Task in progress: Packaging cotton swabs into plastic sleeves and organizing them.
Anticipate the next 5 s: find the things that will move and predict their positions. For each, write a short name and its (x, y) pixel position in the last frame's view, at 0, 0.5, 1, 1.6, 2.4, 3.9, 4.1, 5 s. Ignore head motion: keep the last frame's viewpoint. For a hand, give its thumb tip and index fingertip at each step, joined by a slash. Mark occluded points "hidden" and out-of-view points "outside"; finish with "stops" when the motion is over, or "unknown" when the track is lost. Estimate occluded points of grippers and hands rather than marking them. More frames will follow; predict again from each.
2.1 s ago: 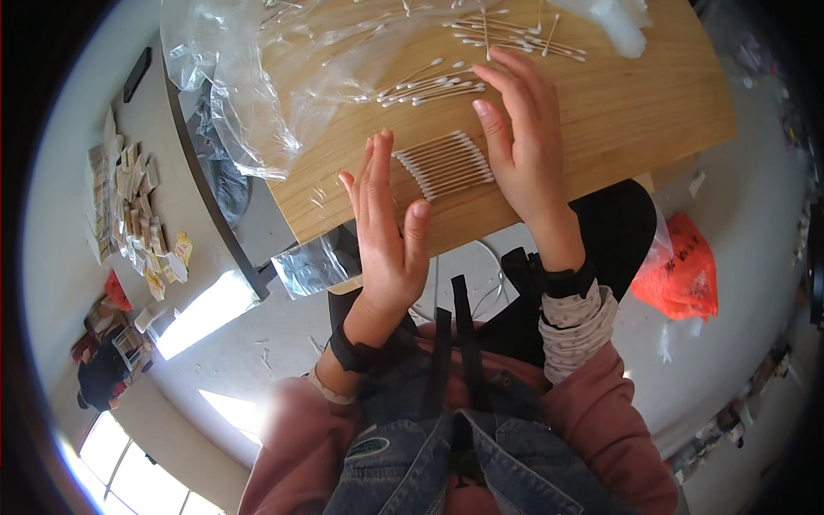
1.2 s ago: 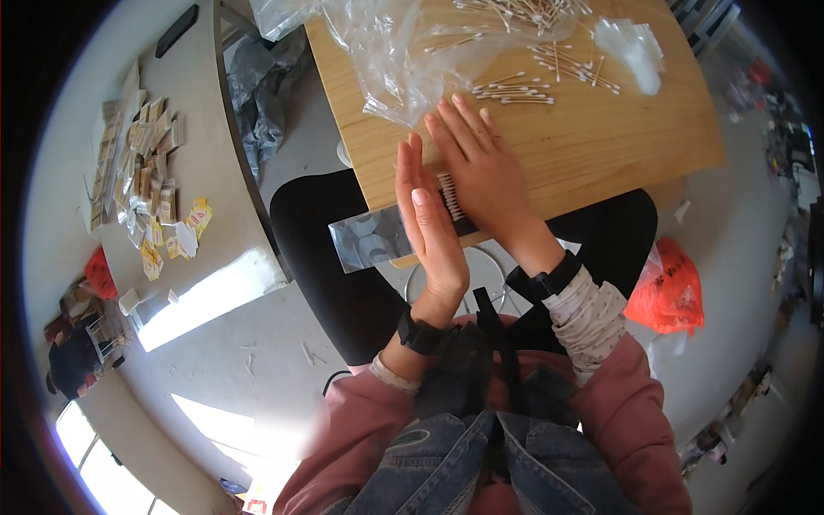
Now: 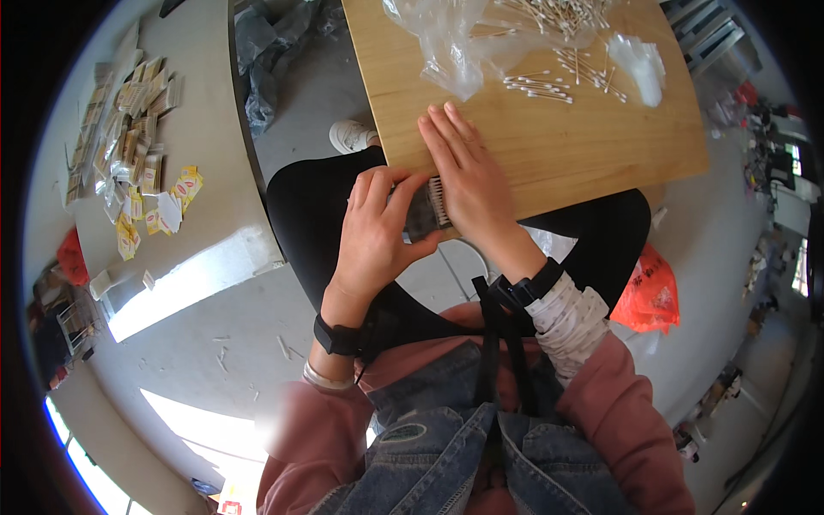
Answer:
row of cotton swabs: (453, 200) (447, 200) (440, 201) (412, 213) (427, 207) stops
clear plastic sleeve: (415, 212) (415, 216) (416, 215) (403, 216) (397, 213) (397, 213) (397, 213) (419, 207)
yellow label card: hidden hidden hidden hidden (162, 211) (461, 271) (471, 241) (465, 187)
left hand: (427, 231)/(424, 177) (431, 230)/(425, 177) (426, 229)/(425, 177) (433, 227)/(422, 180) (177, 204)/(172, 214) (472, 286)/(460, 273) (437, 246)/(418, 213) (399, 184)/(382, 158)

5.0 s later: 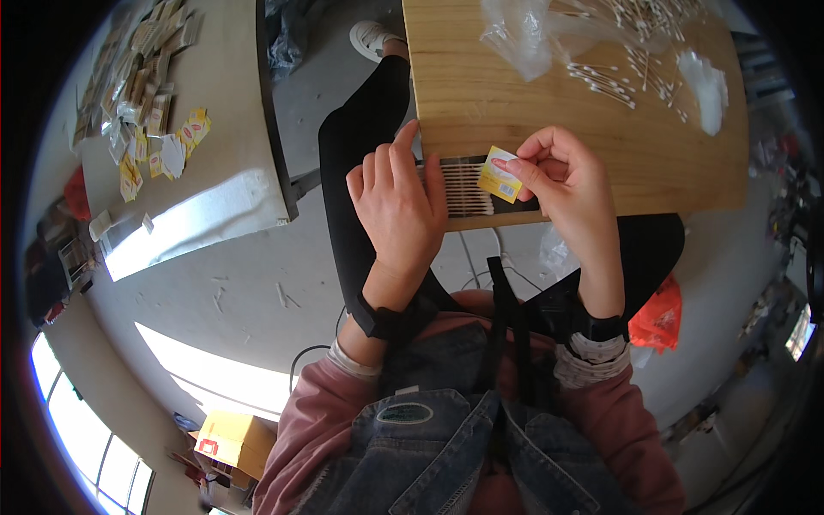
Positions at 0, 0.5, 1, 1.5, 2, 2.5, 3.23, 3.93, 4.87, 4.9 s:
row of cotton swabs: (458, 188) (456, 190) (456, 190) (456, 190) (455, 189) (442, 190) stops
clear plastic sleeve: (447, 188) (451, 190) (450, 189) (449, 188) (445, 187) (421, 191) stops
yellow label card: (502, 174) (487, 181) (483, 175) (479, 185) (459, 184) (453, 186) (457, 187) (457, 187) (462, 193) (462, 193)
right hand: (508, 162)/(518, 162) (498, 180)/(513, 184) (494, 181)/(507, 187) (483, 193)/(499, 187) (475, 198)/(484, 186) (533, 182)/(530, 146) (530, 195)/(504, 128) (486, 191)/(505, 159) (483, 188)/(485, 176) (481, 187)/(483, 176)

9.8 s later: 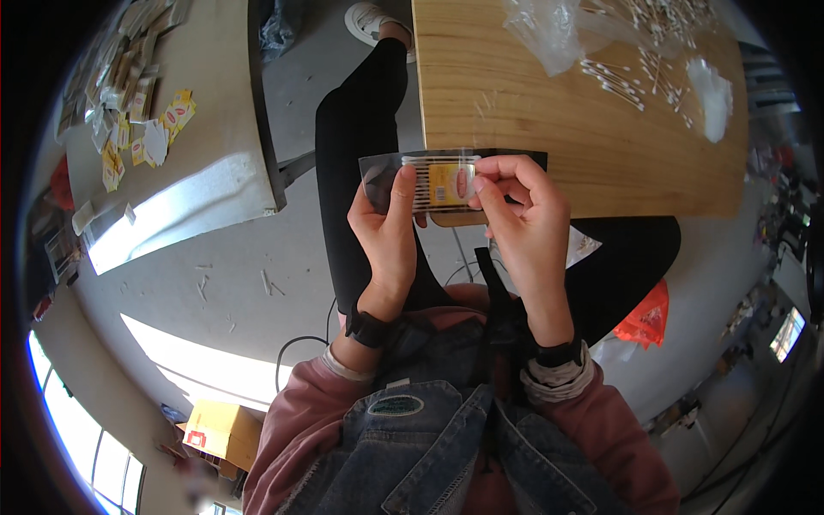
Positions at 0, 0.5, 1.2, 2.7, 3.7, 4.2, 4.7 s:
row of cotton swabs: (438, 184) (439, 183) (442, 182) (471, 175) stops
clear plastic sleeve: (415, 182) (415, 182) (414, 182) (443, 175) stops
bunch of loose cotton swabs: (613, 82) (613, 82) (613, 82) (643, 103) (633, 108) (634, 108) (622, 123)
left hand: (404, 165)/(410, 169) (400, 166)/(407, 171) (384, 158)/(399, 168) (595, 128)/(611, 117) (585, 109)/(596, 100) (583, 108)/(595, 100) (565, 128)/(580, 116)
right hand: (478, 182)/(477, 167) (477, 192)/(482, 159) (533, 192)/(508, 121) (635, 114)/(637, 89) (628, 114)/(633, 108) (638, 116)/(642, 112) (626, 101)/(625, 95)

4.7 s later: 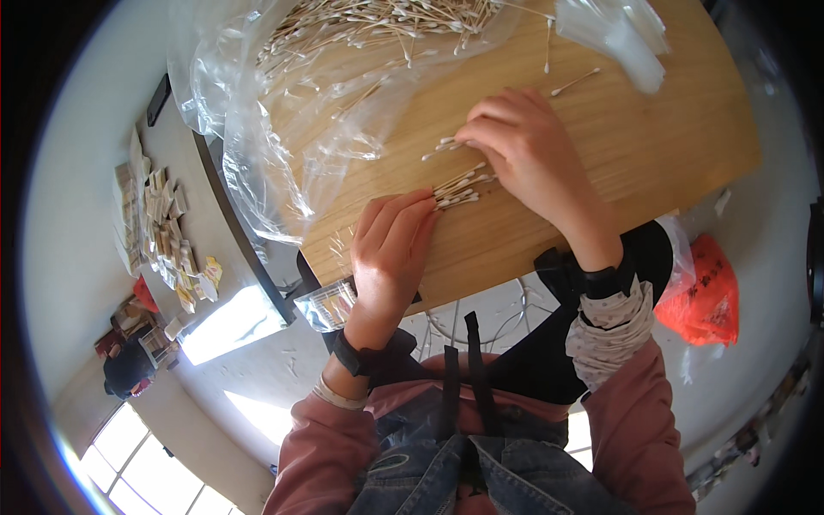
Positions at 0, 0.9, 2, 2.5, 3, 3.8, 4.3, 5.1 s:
pair of cotton swabs: hidden hidden hidden hidden hidden (475, 140) (643, 204) hidden
left hand: (429, 213)/(426, 200) (510, 212)/(440, 144) (414, 173)/(416, 162) (434, 177)/(431, 171) (430, 172)/(423, 162) (413, 185)/(409, 172) (436, 167)/(426, 153) (434, 197)/(427, 189)
right hand: (485, 140)/(475, 137) (525, 130)/(518, 117) (509, 177)/(513, 175) (497, 191)/(498, 186) (490, 150)/(491, 144) (496, 138)/(494, 133) (672, 212)/(669, 197) (497, 151)/(490, 140)

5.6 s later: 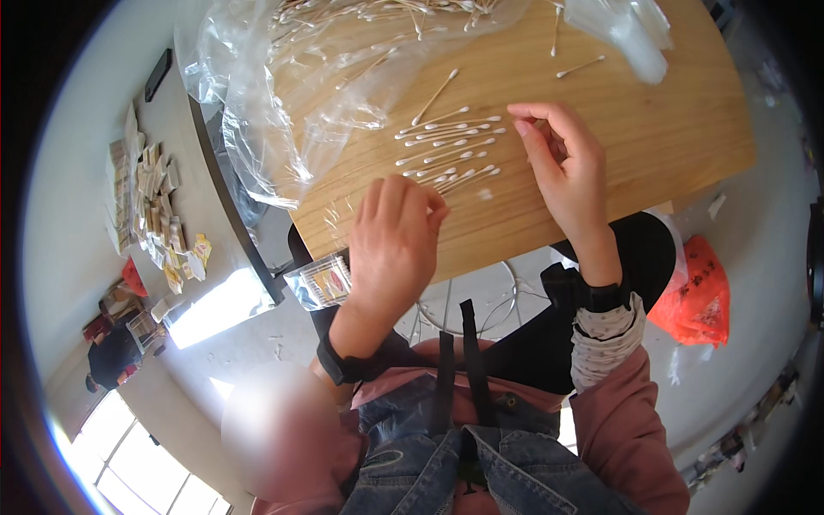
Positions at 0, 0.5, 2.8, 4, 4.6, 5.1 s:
bunch of loose cotton swabs: (449, 153) (449, 153) (449, 153) (449, 153) (450, 170) (460, 166)
left hand: (435, 206)/(430, 200) (444, 220)/(441, 217) (424, 175)/(387, 112) (366, 144)/(349, 96) (380, 168)/(383, 109) (513, 216)/(445, 134)
right hand: (522, 124)/(518, 112) (527, 123)/(523, 110) (568, 122)/(508, 79) (539, 109)/(499, 68) unknown

